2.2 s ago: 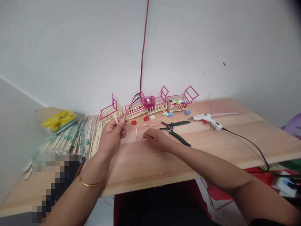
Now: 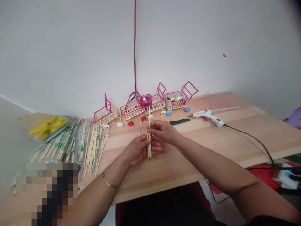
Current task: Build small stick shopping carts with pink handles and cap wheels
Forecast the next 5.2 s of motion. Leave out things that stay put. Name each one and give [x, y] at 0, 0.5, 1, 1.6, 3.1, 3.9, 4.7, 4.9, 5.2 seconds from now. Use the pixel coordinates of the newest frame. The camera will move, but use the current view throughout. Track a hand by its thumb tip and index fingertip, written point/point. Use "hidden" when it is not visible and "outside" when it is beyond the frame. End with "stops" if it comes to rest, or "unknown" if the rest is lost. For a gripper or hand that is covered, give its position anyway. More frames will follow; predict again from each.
dark green-handled cutting pliers: [175, 124] [175, 124] [175, 124] [175, 124] [175, 124] [175, 124] [161, 132] [155, 134] [151, 137]
bunch of short wooden sticks: [149, 145] [140, 137] [145, 136] [147, 138] [147, 139] [144, 145] [137, 143] [137, 140] [140, 141]
long wooden stick: [150, 132] [136, 125] [147, 127] [148, 132] [149, 132] [147, 129] [145, 126] [146, 125] [151, 128]
left hand: [153, 138]/[156, 139] [141, 130]/[142, 129] [151, 138]/[155, 140] [152, 142]/[155, 144] [150, 142]/[152, 143] [150, 138]/[149, 143] [142, 137]/[145, 142] [141, 137]/[144, 141] [141, 140]/[146, 139]
right hand: [148, 131]/[149, 129] [145, 148]/[140, 131] [148, 136]/[146, 131] [149, 138]/[151, 141] [149, 139]/[150, 141] [151, 136]/[152, 132] [168, 141]/[159, 126] [162, 144]/[154, 128] [160, 144]/[152, 130]

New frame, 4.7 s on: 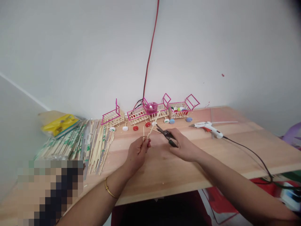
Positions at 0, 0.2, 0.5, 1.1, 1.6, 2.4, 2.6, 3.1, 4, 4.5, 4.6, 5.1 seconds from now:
dark green-handled cutting pliers: [168, 136] [163, 137] [160, 139] [161, 139] [170, 150] [170, 154] [181, 141] [183, 138] stops
bunch of short wooden sticks: [143, 145] [143, 143] [146, 144] [148, 144] [151, 155] [150, 156] [145, 149] [143, 144] [146, 144] [146, 139] [146, 139] [135, 137]
long wooden stick: [151, 130] [152, 130] [156, 133] [158, 134] [157, 145] hidden hidden hidden hidden hidden hidden hidden
short cut wooden stick: hidden hidden hidden hidden hidden [155, 134] [155, 134] [162, 141] [149, 144] hidden hidden hidden
left hand: [148, 140]/[150, 145] [147, 140]/[149, 144] [147, 143]/[151, 143] [148, 144]/[152, 145] [158, 152]/[157, 150] [156, 157]/[156, 153] [150, 145]/[151, 143] [146, 139]/[145, 137] [150, 139]/[150, 138] [151, 141]/[151, 138] [151, 141]/[152, 139] [138, 131]/[137, 130]
right hand: [171, 146]/[164, 132] [166, 149]/[159, 133] [165, 148]/[158, 134] [164, 149]/[160, 141] [168, 157]/[169, 155] [168, 161]/[173, 159] [176, 148]/[179, 145] [163, 140]/[161, 139] [146, 144]/[149, 148] [150, 144]/[150, 147] [150, 144]/[150, 147] [151, 134]/[151, 134]

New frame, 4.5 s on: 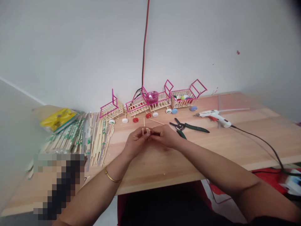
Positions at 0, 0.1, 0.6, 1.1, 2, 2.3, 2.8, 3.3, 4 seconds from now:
bunch of short wooden sticks: [145, 132] [145, 132] [134, 130] [132, 126] [108, 129] [108, 131] [143, 133] [140, 127] [148, 130]
long wooden stick: hidden hidden hidden hidden hidden [110, 145] [143, 136] [143, 114] [151, 127]
left hand: [150, 134]/[151, 131] [151, 134]/[152, 131] [137, 124]/[135, 123] [136, 126]/[134, 131] [106, 138]/[104, 141] [115, 135]/[108, 141] [149, 139]/[142, 138] [142, 121]/[144, 120] [153, 132]/[156, 131]
right hand: [150, 136]/[150, 139] [150, 137]/[150, 139] [151, 126]/[151, 126] [151, 133]/[149, 134] [154, 129]/[152, 128] [155, 127]/[150, 124] [156, 125]/[153, 127] [149, 132]/[150, 133] [152, 137]/[150, 139]

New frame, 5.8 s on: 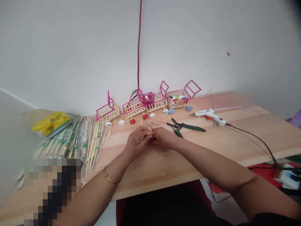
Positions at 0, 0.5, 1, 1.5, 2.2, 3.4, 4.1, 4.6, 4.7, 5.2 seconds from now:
dark green-handled cutting pliers: [181, 128] [181, 128] [181, 128] [181, 128] [181, 128] [158, 131] [157, 133] [164, 146] [164, 147] [165, 149]
bunch of short wooden sticks: [146, 136] [146, 135] [145, 134] [147, 133] [142, 130] [141, 131] [143, 134] [144, 159] [145, 160] [142, 158]
long wooden stick: [151, 129] [152, 126] [150, 126] [150, 126] [144, 121] [148, 125] [151, 125] [151, 141] stops
left hand: [151, 135]/[155, 135] [151, 134]/[154, 134] [151, 134]/[153, 135] [150, 131]/[154, 132] [144, 128]/[147, 131] [147, 130]/[148, 137] [148, 132]/[147, 138] [153, 143]/[153, 144] stops
right hand: [149, 141]/[149, 142] [148, 140]/[149, 142] [148, 140]/[149, 142] [149, 140]/[148, 142] [178, 143]/[180, 121] [164, 141]/[156, 122] [163, 143]/[155, 126] [169, 156]/[164, 154] [169, 158]/[165, 154] [166, 158]/[165, 155]

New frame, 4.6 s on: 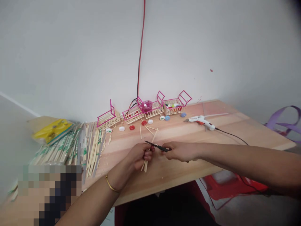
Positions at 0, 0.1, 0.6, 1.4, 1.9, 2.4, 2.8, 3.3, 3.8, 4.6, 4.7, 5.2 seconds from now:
dark green-handled cutting pliers: [163, 149] [164, 150] [164, 152] [163, 147] [164, 148] [167, 149] [168, 150] [166, 153] [171, 144] [178, 133] stops
bunch of short wooden sticks: [145, 163] [146, 163] [143, 162] [142, 159] [143, 158] [144, 160] [145, 161] [143, 162] [143, 151] [141, 144] [142, 143] [135, 133]
short cut wooden stick: hidden hidden hidden hidden hidden hidden hidden [165, 141] [165, 141] [147, 138] [146, 140] [148, 137]
left hand: [153, 147]/[153, 147] [153, 149]/[154, 149] [152, 149]/[153, 149] [153, 142]/[153, 146] [154, 142]/[152, 145] [154, 145]/[154, 146] [154, 145]/[154, 147] [154, 149]/[154, 151] [146, 140]/[146, 139] [143, 133]/[143, 132] [144, 133]/[145, 132] [141, 132]/[141, 126]
right hand: [168, 158]/[164, 157] [168, 160]/[164, 157] [165, 161]/[164, 158] [168, 157]/[159, 150] [166, 157]/[160, 151] [170, 159]/[161, 151] [169, 160]/[162, 155] [166, 163]/[168, 160] unknown

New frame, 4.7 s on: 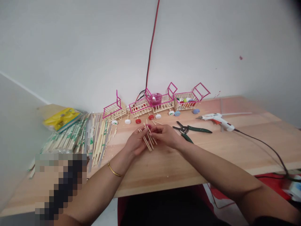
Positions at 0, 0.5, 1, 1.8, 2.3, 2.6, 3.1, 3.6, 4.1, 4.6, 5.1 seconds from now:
bunch of short wooden sticks: [147, 139] [140, 128] [148, 134] [143, 134] [147, 133] [148, 134] [148, 137] [149, 132] [134, 124] [138, 126] [147, 131]
left hand: [150, 128]/[151, 127] [147, 127]/[148, 121] [154, 133]/[155, 134] [143, 124]/[143, 125] [154, 131]/[157, 132] [155, 132]/[158, 132] [158, 137]/[160, 137] [155, 134]/[154, 135] [140, 123]/[140, 123] [140, 122]/[139, 123] [151, 129]/[148, 131]
right hand: [148, 133]/[149, 135] [154, 135]/[156, 137] [154, 138]/[154, 140] [153, 128]/[151, 128] [151, 140]/[149, 142] [151, 143]/[145, 138] [153, 142]/[149, 141] [154, 142]/[154, 141] [153, 133]/[153, 131] [150, 137]/[151, 137] [153, 138]/[152, 142]

